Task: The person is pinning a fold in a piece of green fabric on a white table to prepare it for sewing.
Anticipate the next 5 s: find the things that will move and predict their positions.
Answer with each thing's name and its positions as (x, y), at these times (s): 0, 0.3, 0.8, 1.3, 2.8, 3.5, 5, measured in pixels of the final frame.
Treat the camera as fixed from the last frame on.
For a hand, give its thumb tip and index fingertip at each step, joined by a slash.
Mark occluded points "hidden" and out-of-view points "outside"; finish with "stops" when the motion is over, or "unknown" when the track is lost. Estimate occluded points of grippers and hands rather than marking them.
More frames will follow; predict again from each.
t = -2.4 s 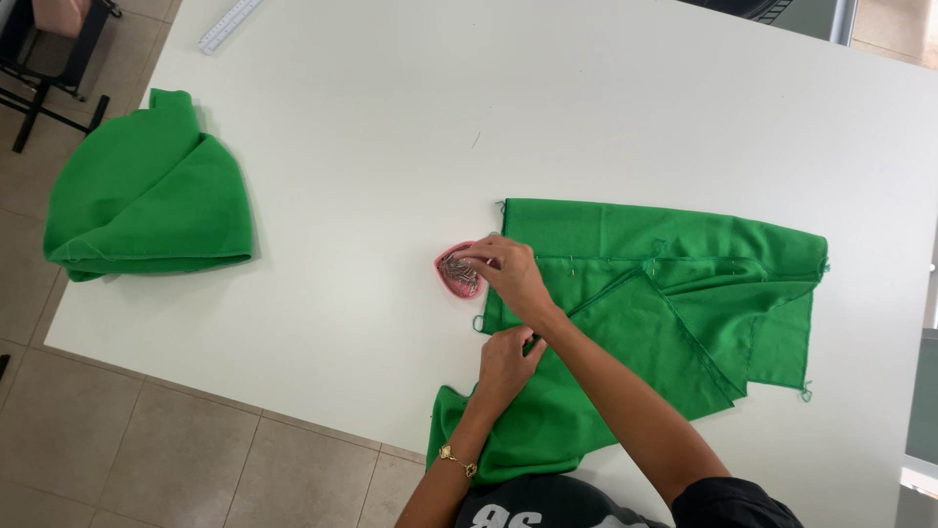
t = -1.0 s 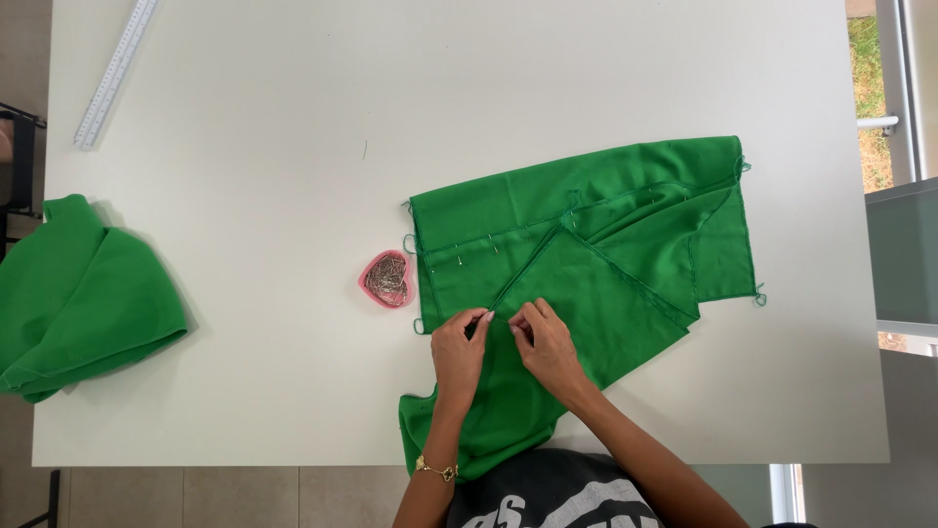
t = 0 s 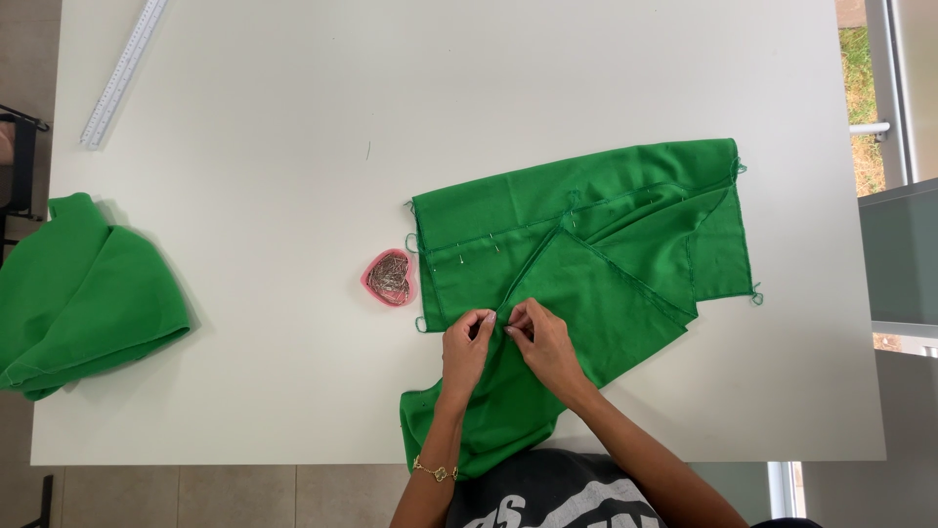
green fabric with pinned seams: (561, 285) (561, 286) (563, 285) (562, 303) (567, 278) (573, 276) (562, 277)
right hand: (508, 330)/(512, 322) (506, 331)/(513, 322) (518, 309)/(521, 298) (517, 294)/(517, 283) (403, 273)/(408, 263) (386, 264)/(394, 262) (393, 250)/(393, 245)

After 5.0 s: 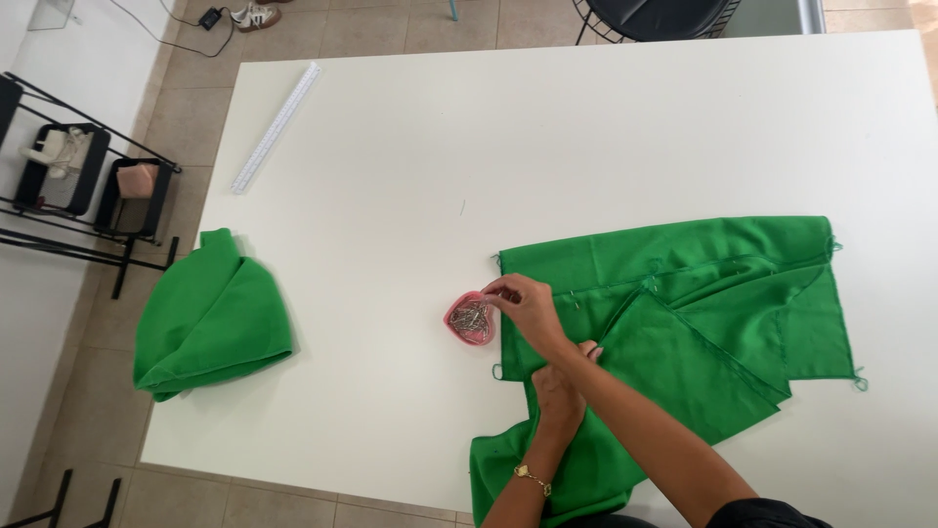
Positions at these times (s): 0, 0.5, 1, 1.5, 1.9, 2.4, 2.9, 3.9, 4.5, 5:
metal sewing pin: (482, 296) (607, 290) (613, 347) (612, 351) (611, 351) (608, 354) (609, 353) (611, 355) hidden hidden
left hand: (582, 360)/(586, 365) (590, 340)/(591, 343) (605, 340)/(595, 340) (603, 337)/(597, 337) (609, 337)/(608, 334) (608, 337)/(607, 334) (606, 336)/(606, 335) (606, 344)/(605, 335) (629, 330)/(618, 319) (626, 326)/(622, 319)
right hand: (483, 301)/(483, 296) (607, 295)/(611, 291) (616, 354)/(618, 349) (617, 361)/(623, 357) (616, 360)/(620, 356) (608, 357)/(619, 346) (612, 358)/(622, 347) (612, 356)/(628, 346) (640, 325)/(635, 309) (644, 318)/(648, 303)

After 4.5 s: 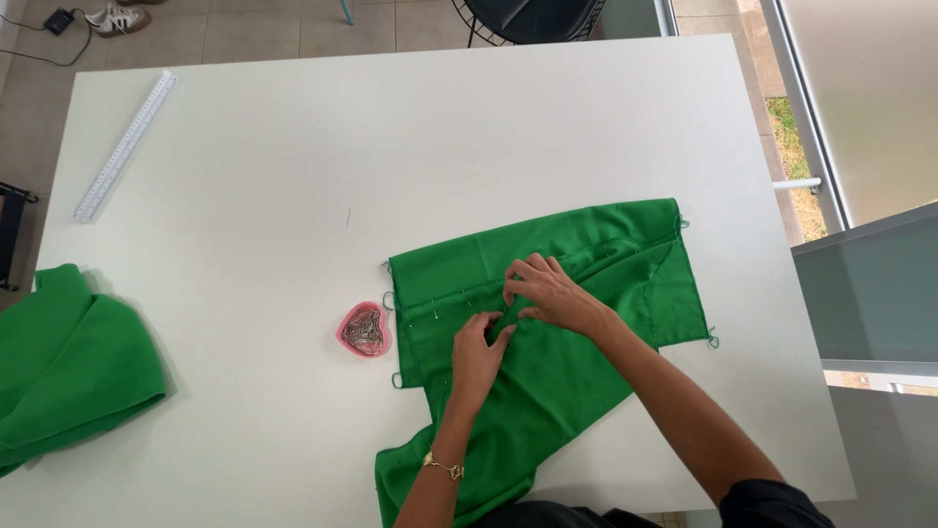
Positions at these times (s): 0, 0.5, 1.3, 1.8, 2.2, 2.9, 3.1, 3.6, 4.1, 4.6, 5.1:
left hand: (511, 321)/(503, 312) (507, 318)/(505, 311) (520, 295)/(519, 295) (509, 297)/(513, 295) (512, 298)/(512, 296) (527, 295)/(525, 291) stops
right hand: (521, 315)/(514, 300) (524, 308)/(526, 293) (525, 300)/(528, 291) (531, 286)/(530, 280) (551, 238)/(553, 231) (372, 328)/(369, 320) (363, 341)/(351, 333) (366, 337)/(357, 331) (363, 345)/(354, 335) (366, 345)/(356, 333) (374, 334)/(373, 325)

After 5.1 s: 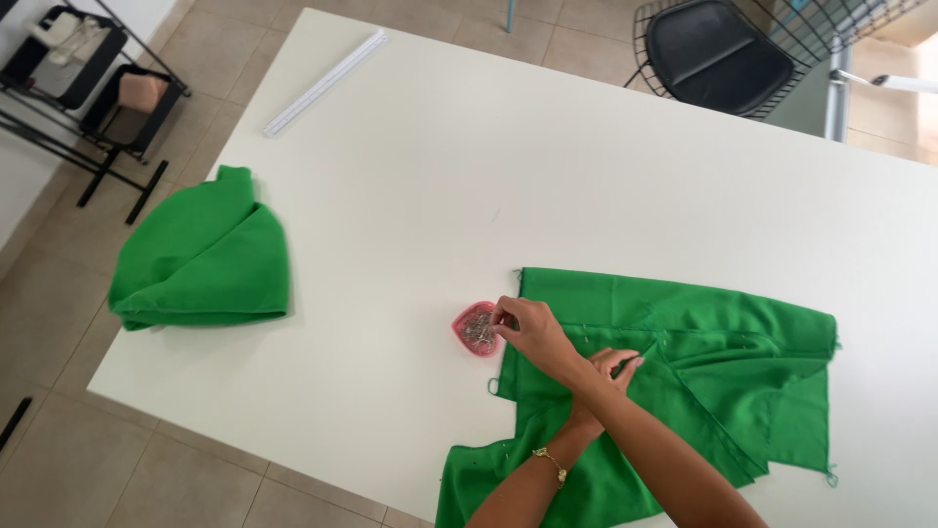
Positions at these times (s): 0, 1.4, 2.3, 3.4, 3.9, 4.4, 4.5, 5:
green fabric with pinned seams: (652, 393) (634, 391) (645, 385) (641, 384) (657, 388) (661, 387) (664, 387) (674, 392)
metal sewing pin: (491, 326) (595, 292) (639, 363) (640, 372) hidden hidden hidden hidden
left hand: (639, 359)/(638, 355) (634, 357)/(634, 355) (641, 356)/(639, 354) (640, 362)/(636, 351) (653, 366)/(651, 346) (646, 362)/(649, 356) (664, 375)/(656, 357) (681, 369)/(675, 372)
right hand: (493, 336)/(497, 328) (605, 300)/(600, 292) (643, 376)/(646, 369) (639, 379)/(655, 379) (672, 364)/(687, 350) (673, 362)/(680, 340) (672, 364)/(680, 340) (697, 349)/(698, 335)

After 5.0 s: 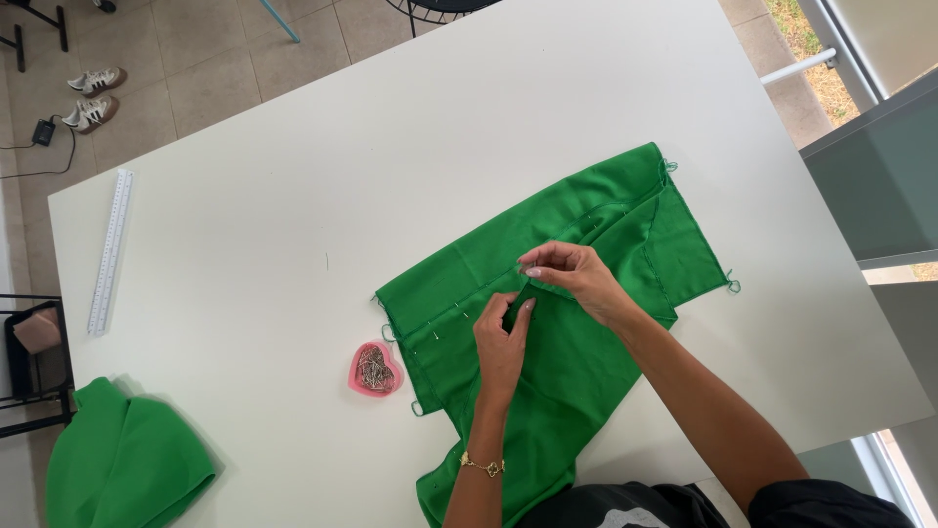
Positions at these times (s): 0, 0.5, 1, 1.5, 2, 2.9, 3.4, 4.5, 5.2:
metal sewing pin: hidden hidden hidden hidden hidden (437, 273) (450, 252) (515, 285) (516, 297)
left hand: (528, 298)/(528, 302) (531, 301)/(530, 305) (532, 305)/(528, 297) (530, 307)/(530, 296) (528, 306)/(528, 297) (499, 299)/(504, 298) (505, 287)/(500, 284) (511, 289)/(510, 284) (508, 290)/(501, 281)
right hand: (527, 274)/(521, 259) (526, 258)/(527, 247) (530, 294)/(526, 286) (526, 299)/(531, 294) (526, 298)/(532, 293) (445, 281)/(441, 271) (451, 255)/(451, 247) (517, 293)/(519, 289) (518, 300)/(525, 294)

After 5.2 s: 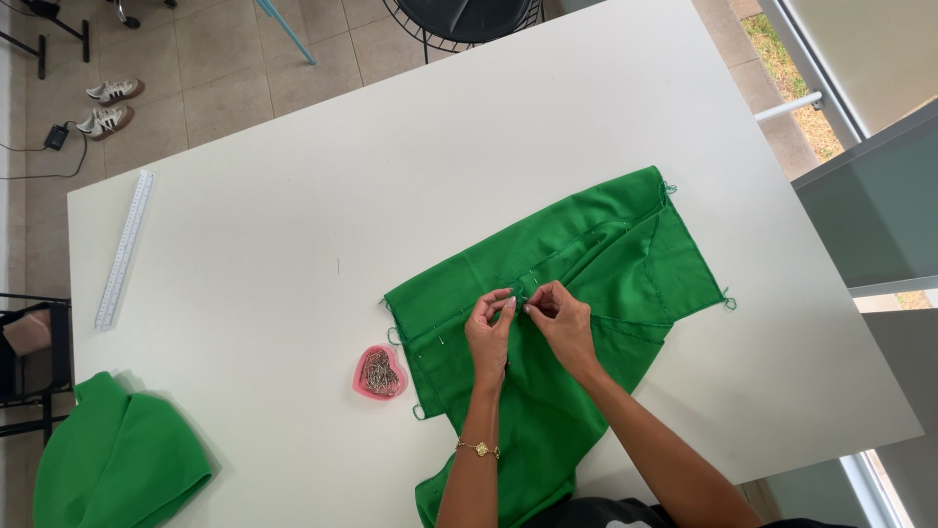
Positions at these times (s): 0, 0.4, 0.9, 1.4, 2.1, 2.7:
green fabric with pinned seams: (528, 327) (535, 332) (554, 359) (588, 393) (594, 445) (594, 384)
left hand: (514, 299)/(508, 290) (529, 314)/(510, 276) (497, 513)/(493, 504) outside outside (448, 447)/(445, 438)
right hand: (524, 309)/(531, 302) (537, 315)/(541, 307) (764, 450)/(758, 430) outside outside (748, 334)/(754, 330)

